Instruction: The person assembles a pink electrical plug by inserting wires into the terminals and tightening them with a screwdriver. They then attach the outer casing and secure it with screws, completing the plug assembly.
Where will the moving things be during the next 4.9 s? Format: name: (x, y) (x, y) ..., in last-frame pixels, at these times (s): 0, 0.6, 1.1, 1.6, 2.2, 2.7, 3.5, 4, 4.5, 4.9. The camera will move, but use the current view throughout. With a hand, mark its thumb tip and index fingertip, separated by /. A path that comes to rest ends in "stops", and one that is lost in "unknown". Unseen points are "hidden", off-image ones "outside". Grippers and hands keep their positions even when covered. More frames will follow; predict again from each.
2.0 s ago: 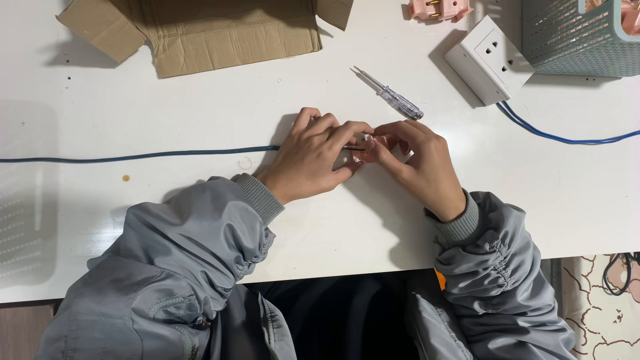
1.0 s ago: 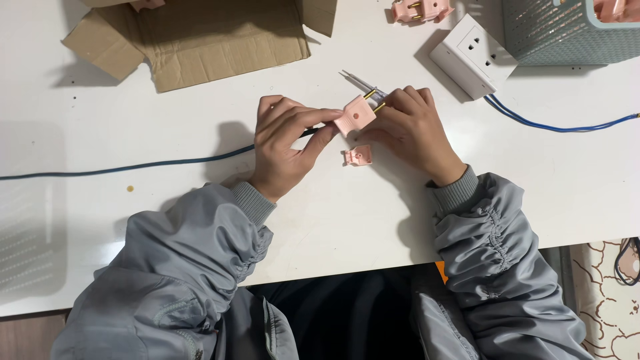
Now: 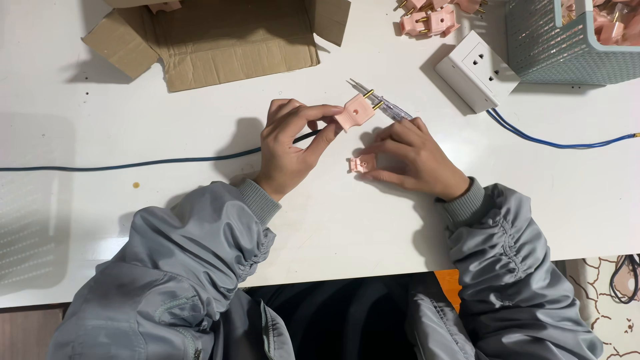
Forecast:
pink plug body with brass prongs: (356, 112) (373, 136) (373, 145) (374, 145) (367, 143) (368, 151) stops
pink plug cover: (363, 163) (376, 112) stops
clear-handled tester screwdriver: (385, 104) (385, 104) (385, 104) (385, 104) (385, 104) (385, 104) (416, 97) (424, 131) (425, 130) (428, 124)
dark blue power cable: (168, 161) (196, 155) (195, 154) (190, 150) (188, 157) (188, 159) (197, 154) (208, 150) (209, 147) (213, 145)
left hand: (337, 124)/(339, 110) (356, 141)/(362, 133) (357, 146)/(365, 137) (356, 142)/(358, 139) (363, 161)/(364, 127) (361, 154)/(356, 145) (379, 159)/(372, 130) (369, 156)/(358, 145) stops
right hand: (364, 175)/(366, 152) (379, 121)/(385, 104) (372, 155)/(370, 132) (374, 152)/(376, 138) (373, 153)/(376, 132) (382, 143)/(385, 108) (426, 107)/(439, 99) (435, 137)/(441, 122) (435, 128)/(439, 116) (441, 118)/(444, 111)

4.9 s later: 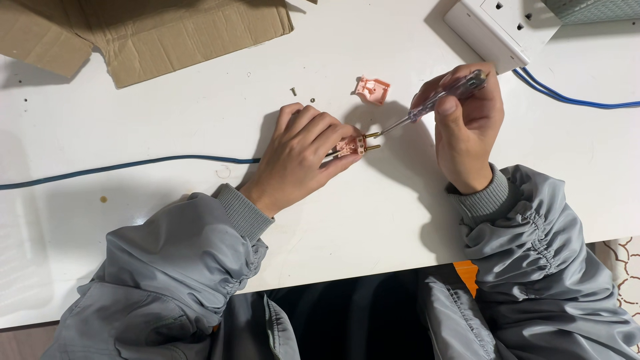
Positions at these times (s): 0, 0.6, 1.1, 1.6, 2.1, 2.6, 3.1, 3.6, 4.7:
clear-handled tester screwdriver: (430, 105) (410, 124) (400, 137) (390, 146) (387, 144) (389, 142) (393, 144) (392, 145) (394, 137)
left hand: (361, 152)/(350, 136) (360, 153)/(344, 140) (361, 155)/(345, 138) (360, 157)/(348, 140) (361, 158)/(353, 139) (361, 159)/(351, 138) (361, 157)/(351, 134) (360, 160)/(353, 134) (361, 155)/(364, 130)
right hand: (446, 98)/(452, 84) (414, 131)/(432, 109) (399, 148)/(417, 125) (393, 163)/(407, 132) (399, 161)/(403, 127) (416, 156)/(414, 121) (417, 154)/(418, 120) (411, 153)/(418, 124) (427, 138)/(422, 118)

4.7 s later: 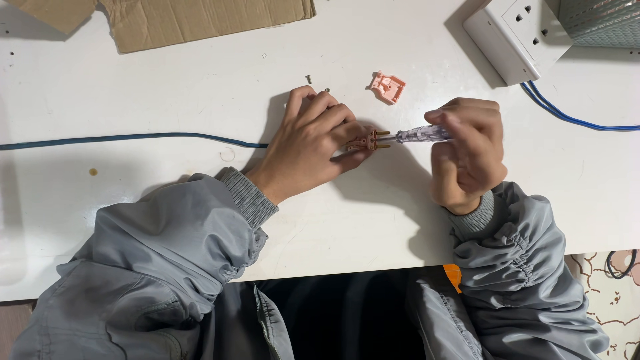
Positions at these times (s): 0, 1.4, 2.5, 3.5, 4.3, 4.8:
left hand: (372, 151)/(379, 126) (373, 151)/(360, 132) stops
right hand: (445, 139)/(446, 118) (441, 138)/(451, 112) (449, 142)/(449, 112) (449, 142)/(450, 113) (433, 149)/(446, 121) (442, 139)/(448, 124)

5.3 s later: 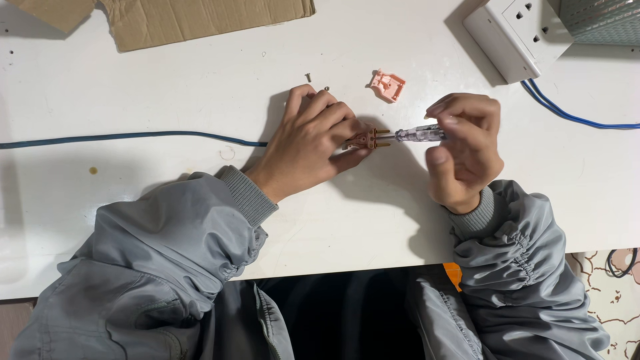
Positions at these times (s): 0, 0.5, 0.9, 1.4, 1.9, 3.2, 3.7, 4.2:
clear-handled tester screwdriver: (411, 135) (412, 135) (412, 136) (415, 135) (415, 135) (414, 136) (437, 128) (435, 102)
left hand: (374, 150)/(363, 130) (373, 153)/(357, 132) (373, 152)/(359, 132) (373, 151)/(356, 131) (373, 151)/(356, 132) (372, 150)/(363, 127) (373, 150)/(365, 109) (368, 156)/(362, 111)
right hand: (438, 148)/(443, 121) (435, 152)/(444, 116) (433, 143)/(443, 121) (452, 143)/(453, 113) (445, 142)/(458, 108) (439, 141)/(448, 119) (465, 147)/(474, 111) (387, 146)/(387, 116)

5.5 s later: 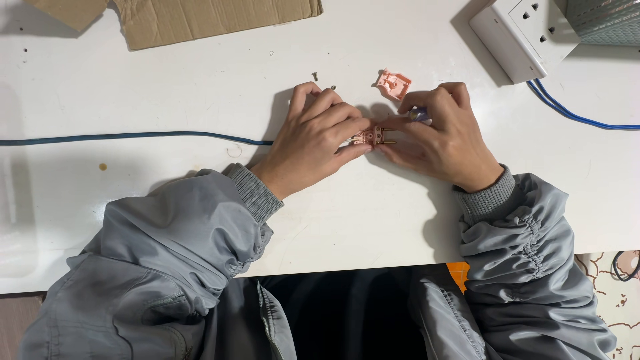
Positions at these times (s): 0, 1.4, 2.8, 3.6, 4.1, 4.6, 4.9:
clear-handled tester screwdriver: (418, 115) (426, 130) (420, 133) stops
right hand: (378, 145)/(384, 120) (421, 137)/(441, 121) (423, 138)/(455, 126) (456, 142)/(459, 119) (461, 136)/(480, 104) (445, 148)/(451, 123) (448, 145)/(453, 120)

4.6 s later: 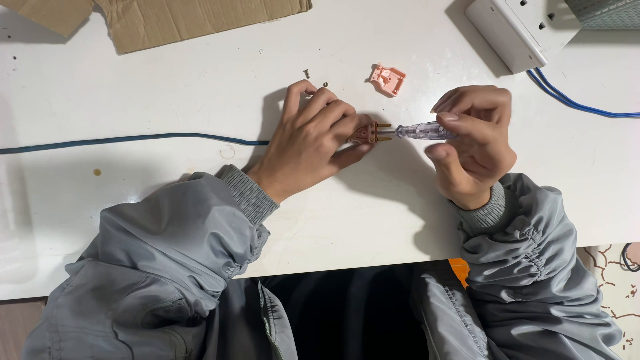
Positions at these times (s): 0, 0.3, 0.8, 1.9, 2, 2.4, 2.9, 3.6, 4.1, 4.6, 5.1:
right hand: (437, 144)/(442, 119) (440, 141)/(444, 115) (438, 136)/(447, 113) (441, 138)/(443, 122) (448, 133)/(456, 104) (457, 128)/(453, 103) (453, 132)/(453, 109) (449, 134)/(455, 115) (447, 132)/(450, 116) (440, 139)/(444, 117) (441, 143)/(445, 119)

